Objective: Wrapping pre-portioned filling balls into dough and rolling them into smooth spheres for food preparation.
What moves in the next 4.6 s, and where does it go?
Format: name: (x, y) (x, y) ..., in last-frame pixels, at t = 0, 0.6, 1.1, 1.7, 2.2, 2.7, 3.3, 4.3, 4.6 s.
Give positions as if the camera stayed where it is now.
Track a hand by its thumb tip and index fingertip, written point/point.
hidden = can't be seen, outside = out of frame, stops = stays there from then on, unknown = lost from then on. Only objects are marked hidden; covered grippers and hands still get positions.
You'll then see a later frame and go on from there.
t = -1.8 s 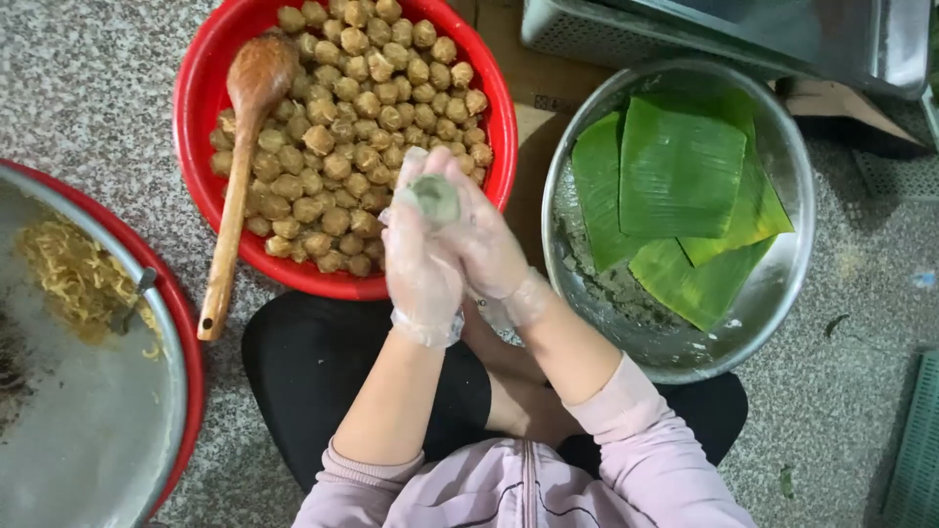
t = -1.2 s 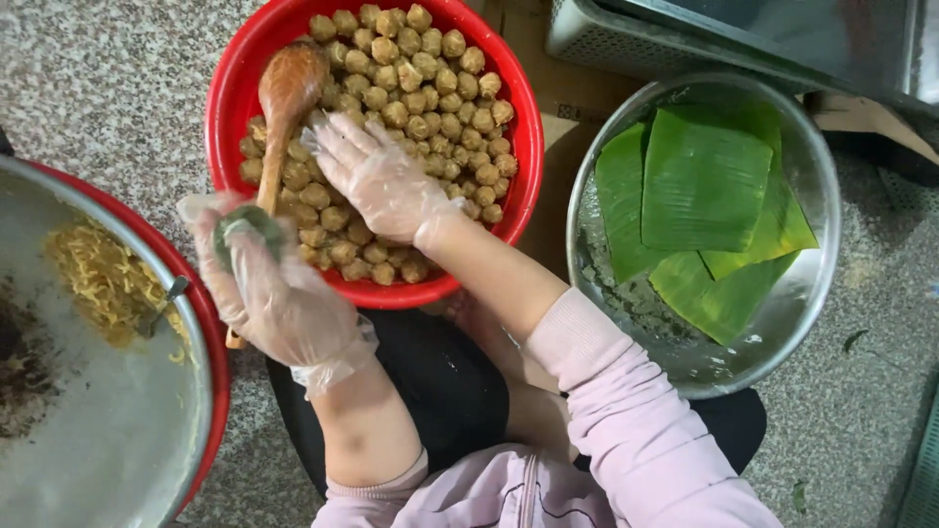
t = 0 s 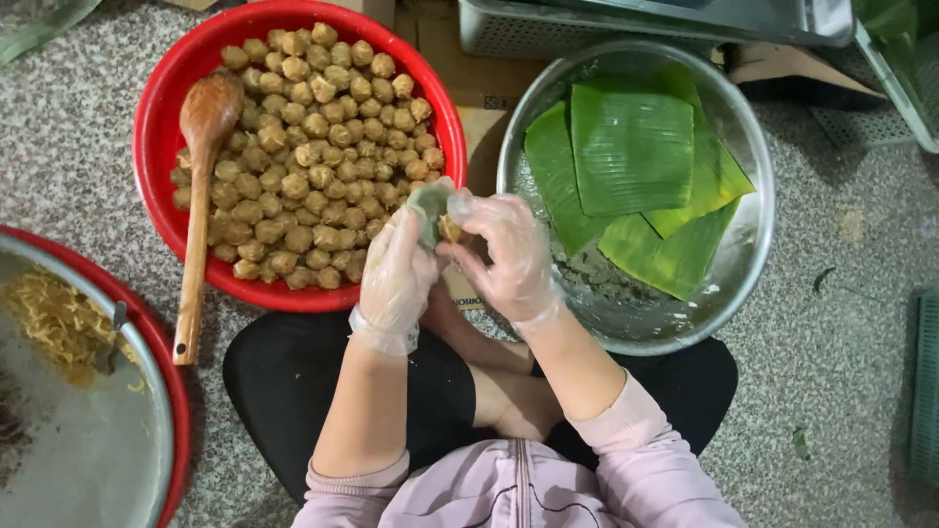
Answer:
green dough piece: (427, 205) (452, 243) (470, 248) (480, 246) (477, 243) (480, 245) (508, 248) (487, 260) (488, 259)
tan filling ball: (450, 227) (452, 240) (472, 248) hidden hidden hidden hidden hidden hidden
left hand: (411, 204)/(439, 185) (458, 254)/(447, 194) (492, 286)/(472, 221) (477, 258)/(479, 227) (467, 247)/(474, 217) (498, 255)/(480, 209) (494, 264)/(507, 231) (469, 249)/(499, 225) (496, 261)/(505, 243)
right hand: (435, 242)/(455, 216) (458, 254)/(446, 217) (492, 266)/(474, 227) (490, 254)/(483, 222) (483, 262)/(485, 232) (485, 253)/(481, 225) (504, 257)/(499, 238) (487, 275)/(494, 246) (485, 259)/(485, 250)

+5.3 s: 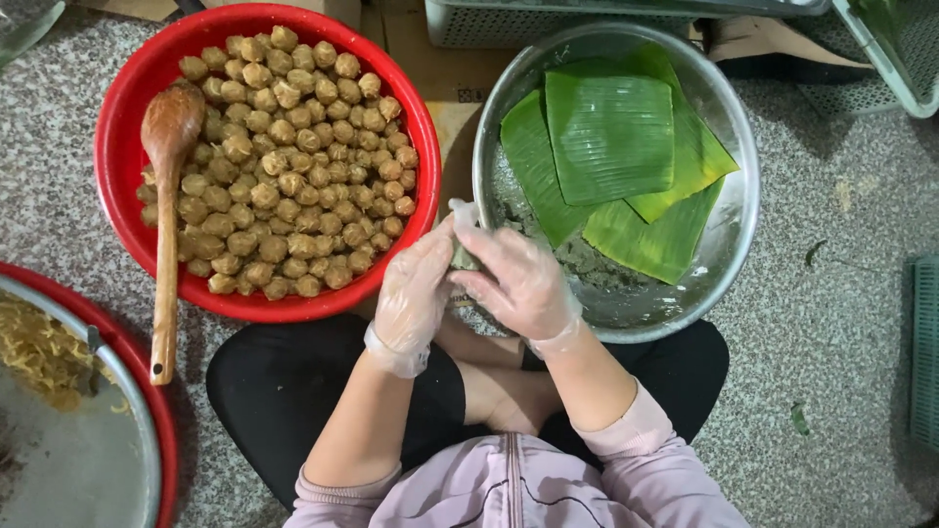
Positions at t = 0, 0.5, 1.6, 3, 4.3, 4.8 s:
green dough piece: (464, 255) (454, 250) (446, 261) hidden outside hidden
left hand: (447, 247)/(460, 215) (438, 243)/(446, 223) (442, 224)/(462, 228) (374, 255)/(492, 195) (383, 208)/(420, 189) (379, 199)/(411, 191)
right hand: (458, 275)/(458, 223) (452, 266)/(465, 243) (533, 222)/(530, 222) (379, 352)/(364, 264) outside (591, 180)/(603, 168)

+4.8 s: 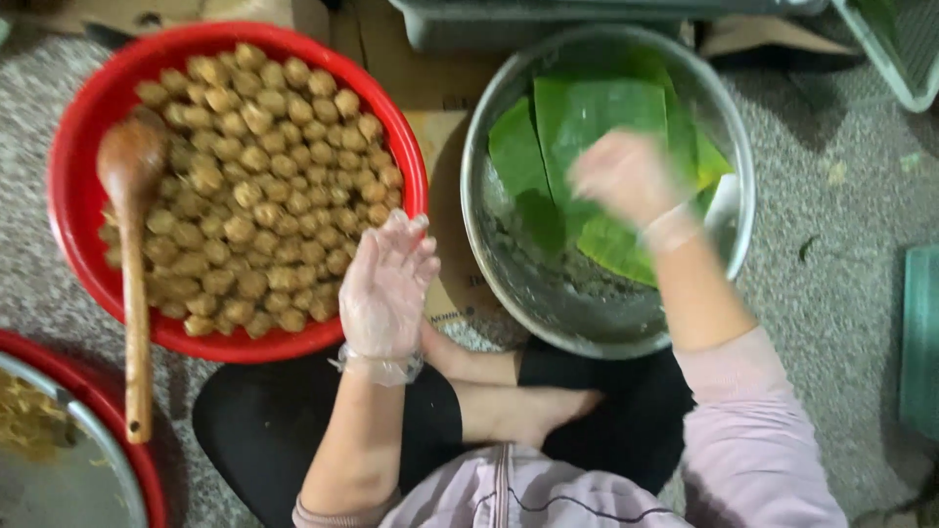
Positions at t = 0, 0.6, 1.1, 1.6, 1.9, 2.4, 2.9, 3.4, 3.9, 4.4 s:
left hand: (359, 235)/(393, 223) (374, 235)/(400, 229) (391, 233)/(415, 229) (419, 240)/(437, 229) (449, 241)/(464, 232) (476, 249)/(483, 243) (468, 245)/(478, 241) (472, 246)/(481, 242) (489, 261)/(508, 257) (515, 270)/(530, 250)
right hand: (582, 193)/(594, 179) (517, 247)/(502, 229) (578, 278)/(575, 268) (533, 271)/(566, 283) (531, 271)/(550, 280) (537, 260)/(555, 281) (533, 275)/(548, 275) (550, 277)/(565, 289) (538, 284)/(541, 281) (484, 307)/(494, 233)

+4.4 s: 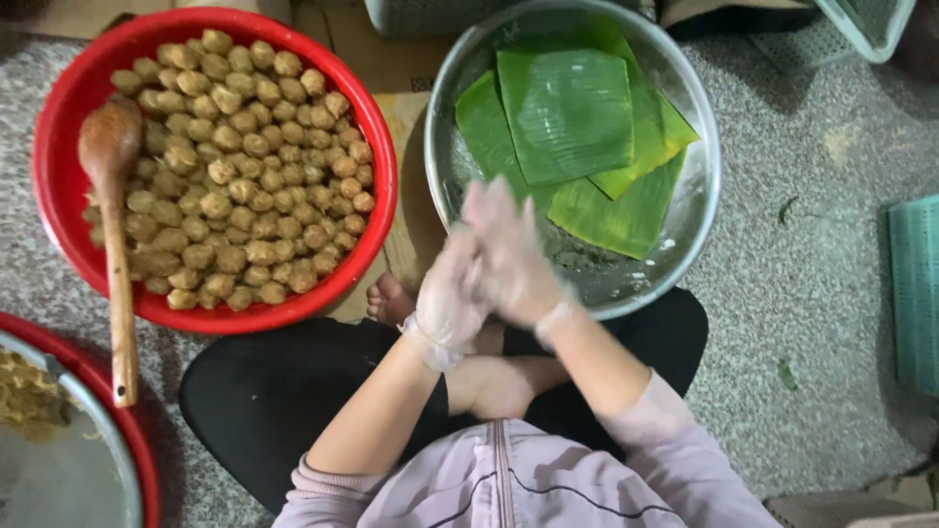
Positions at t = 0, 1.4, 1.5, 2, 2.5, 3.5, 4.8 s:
green dough piece: hidden (500, 245) (500, 250) (440, 232) (42, 327) (214, 229) (372, 248)
tan filling ball: hidden hidden hidden hidden hidden (247, 210) (370, 245)
left hand: (484, 230)/(498, 211) (489, 234)/(501, 218) (494, 239)/(503, 224) (417, 221)/(432, 204) (23, 311)/(12, 285) (207, 226)/(211, 210) (383, 278)/(351, 210)
right hand: (458, 270)/(464, 196) (544, 238)/(545, 238) (549, 235)/(527, 221) (443, 230)/(443, 195) (288, 166)/(271, 134) (223, 232)/(229, 187) (393, 271)/(365, 217)

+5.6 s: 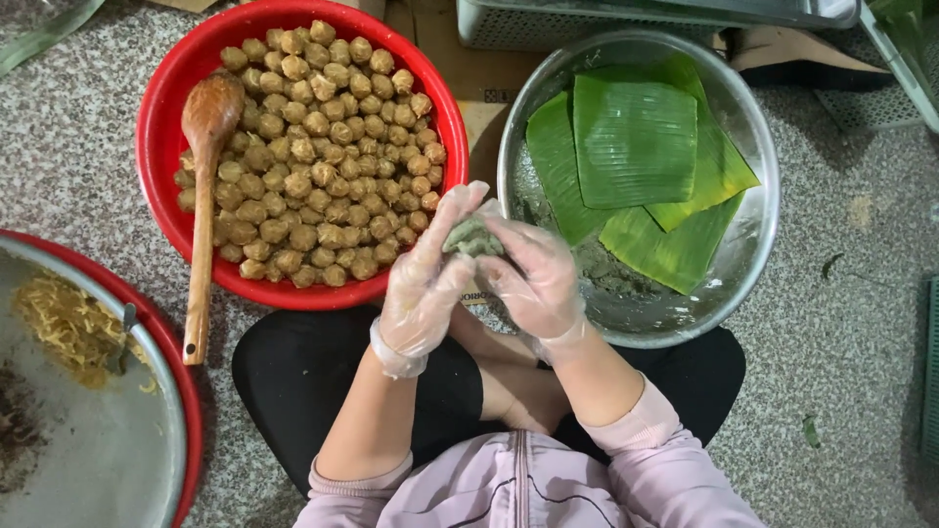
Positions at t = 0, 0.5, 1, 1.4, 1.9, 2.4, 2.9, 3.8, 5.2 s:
green dough piece: (472, 238) (494, 241) (496, 247) (514, 248) (468, 236) (489, 250) (476, 265) (470, 249) hidden
left hand: (461, 265)/(459, 203) (497, 260)/(484, 196) (504, 270)/(479, 224) (503, 254)/(502, 233) (444, 225)/(471, 197) (474, 232)/(497, 205) (464, 221)/(475, 195) (455, 203)/(477, 201) (507, 230)/(544, 237)
right hand: (475, 265)/(476, 221) (482, 263)/(495, 207) (495, 254)/(495, 231) (512, 248)/(503, 233) (572, 228)/(562, 232) (498, 265)/(496, 242) (498, 258)/(494, 249) (471, 247)/(489, 205) (418, 291)/(412, 212)

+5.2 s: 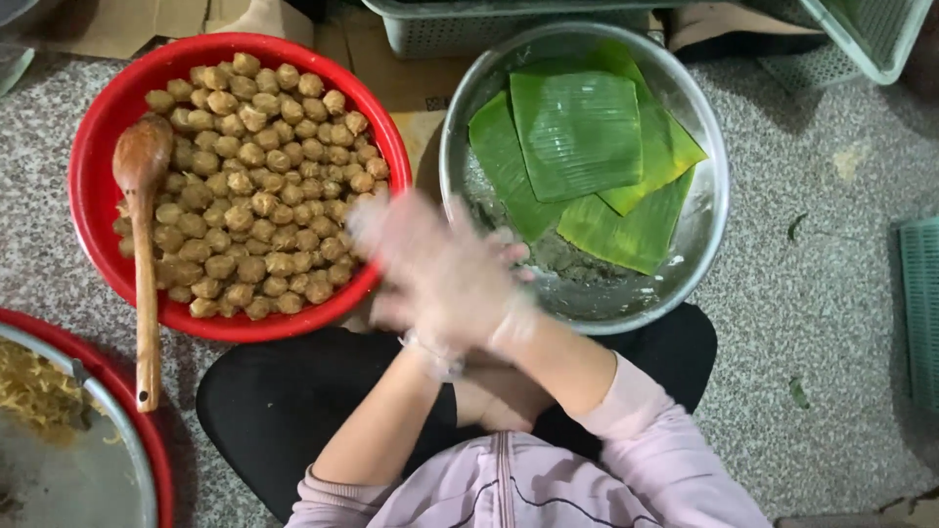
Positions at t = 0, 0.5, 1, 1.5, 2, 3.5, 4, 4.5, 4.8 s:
green dough piece: hidden (511, 233) (461, 258) (472, 259) (479, 259) (488, 286) (544, 181) (605, 66) outside
left hand: (454, 238)/(492, 239) (354, 227)/(418, 202) (447, 232)/(469, 221) (460, 257)/(477, 228) (469, 256)/(475, 225) (489, 287)/(502, 260) (449, 258)/(470, 245) (392, 240)/(453, 224) (386, 234)/(449, 215)
right hand: (375, 308)/(356, 231) (569, 189)/(498, 226) (542, 247)/(538, 245) (515, 255)/(524, 260) (535, 265)/(526, 258) (534, 229)/(522, 237) (434, 265)/(463, 174) (462, 273)/(464, 232) outside

